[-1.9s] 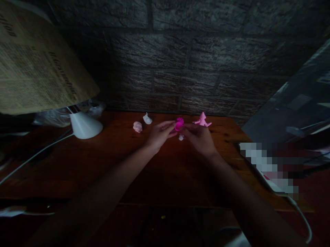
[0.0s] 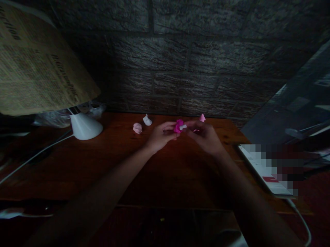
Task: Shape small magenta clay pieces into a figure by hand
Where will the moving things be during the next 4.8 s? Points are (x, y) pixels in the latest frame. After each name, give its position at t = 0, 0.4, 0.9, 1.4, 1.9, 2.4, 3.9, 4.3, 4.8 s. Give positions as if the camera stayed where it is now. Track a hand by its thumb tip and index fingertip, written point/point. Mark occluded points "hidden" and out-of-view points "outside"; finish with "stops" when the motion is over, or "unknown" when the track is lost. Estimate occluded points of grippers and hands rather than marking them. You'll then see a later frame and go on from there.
small white clay piece: (183, 127) (182, 128) (181, 128) (181, 127) (178, 128) (178, 130) (177, 129) (179, 127) (173, 123)
left hand: (181, 135)/(180, 125) (181, 135)/(180, 128) (182, 135)/(179, 127) (183, 136)/(181, 128) (181, 135)/(178, 127) (181, 136)/(182, 128) (181, 134)/(179, 126) (182, 134)/(181, 126) (176, 127)/(174, 122)

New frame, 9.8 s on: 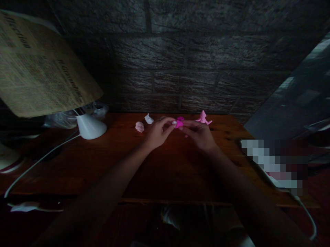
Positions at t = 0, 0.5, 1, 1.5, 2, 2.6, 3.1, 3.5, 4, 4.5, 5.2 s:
thin magenta clay piece: (179, 124) (179, 125) (182, 122) (190, 119) (182, 125) (179, 125) (179, 128) (179, 132) stops
small white clay piece: (174, 123) (174, 124) (173, 120) (171, 134) (171, 138) stops
left hand: (175, 125)/(177, 124) (175, 126)/(177, 123) (173, 122)/(174, 119) (172, 136)/(173, 136) (177, 122)/(181, 127) (178, 127)/(178, 126) (178, 129)/(182, 126) (177, 133)/(183, 130) (178, 132)/(180, 130) (178, 131)/(179, 129) (178, 127)/(180, 127)
right hand: (179, 129)/(177, 123) (180, 126)/(179, 122) (186, 122)/(185, 120) (191, 120)/(193, 121) (184, 124)/(181, 121) (178, 127)/(177, 125) (180, 130)/(176, 127) (178, 133)/(174, 131) (179, 133)/(175, 130) stops

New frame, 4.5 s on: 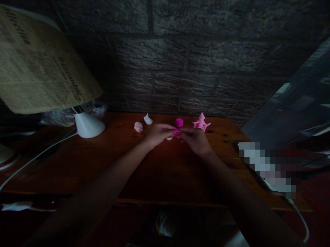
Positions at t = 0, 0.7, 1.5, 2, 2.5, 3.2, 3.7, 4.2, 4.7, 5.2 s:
thin magenta clay piece: (177, 132) (178, 132) (179, 132) (180, 130) (177, 132) (179, 129) (179, 131) (179, 129) (178, 130) (175, 126)
left hand: (177, 133)/(179, 130) (178, 128)/(180, 128) (179, 132)/(181, 128) (181, 133)/(183, 131) (179, 131)/(180, 131) (178, 129)/(179, 125) (178, 127)/(180, 127) (175, 125)/(178, 126) (172, 123)/(177, 123) (173, 124)/(175, 122)
right hand: (177, 134)/(174, 131) (178, 131)/(175, 132) (179, 132)/(176, 132) (179, 128)/(176, 129) (177, 130)/(173, 129) (179, 128)/(178, 125) (177, 130)/(176, 130) (178, 129)/(178, 129) (178, 129)/(177, 130) (177, 128)/(176, 126)

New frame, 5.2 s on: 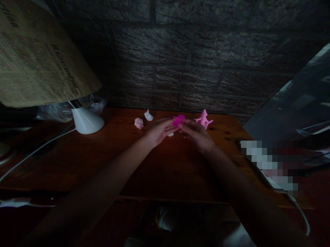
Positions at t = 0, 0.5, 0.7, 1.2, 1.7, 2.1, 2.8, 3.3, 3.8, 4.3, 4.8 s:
thin magenta clay piece: (177, 122) (174, 122) (177, 124) (178, 124) (179, 127) (181, 128) (180, 123) (182, 125) (181, 127) stops
left hand: (175, 120)/(178, 119) (171, 118)/(173, 119) (175, 122)/(178, 122) (174, 120)/(178, 121) (177, 120)/(180, 122) (179, 121)/(181, 124) (181, 125)/(179, 122) (182, 126)/(182, 125) (178, 127)/(183, 123) (179, 128)/(183, 126) (178, 126)/(180, 127)
right hand: (179, 125)/(178, 122) (182, 125)/(178, 121) (181, 124)/(179, 121) (182, 124)/(178, 122) (177, 128)/(176, 125) (176, 129)/(177, 129) (180, 125)/(181, 125) (182, 124)/(181, 124) (182, 129)/(179, 126) (181, 129)/(179, 126) (180, 128)/(176, 124)

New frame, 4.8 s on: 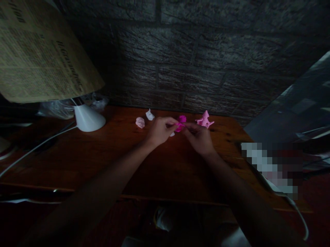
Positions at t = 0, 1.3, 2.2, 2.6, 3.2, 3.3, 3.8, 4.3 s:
left hand: (179, 126)/(181, 127) (181, 124)/(182, 121) (185, 128)/(187, 126) (185, 128)/(187, 123) (188, 130)/(189, 123) (188, 128)/(188, 121) (185, 125)/(185, 122) (182, 124)/(181, 123)
right hand: (181, 128)/(178, 125) (185, 126)/(183, 123) (181, 128)/(179, 127) (184, 126)/(182, 127) (184, 126)/(183, 125) (186, 123)/(184, 124) (186, 124)/(183, 124) (181, 125)/(179, 125)

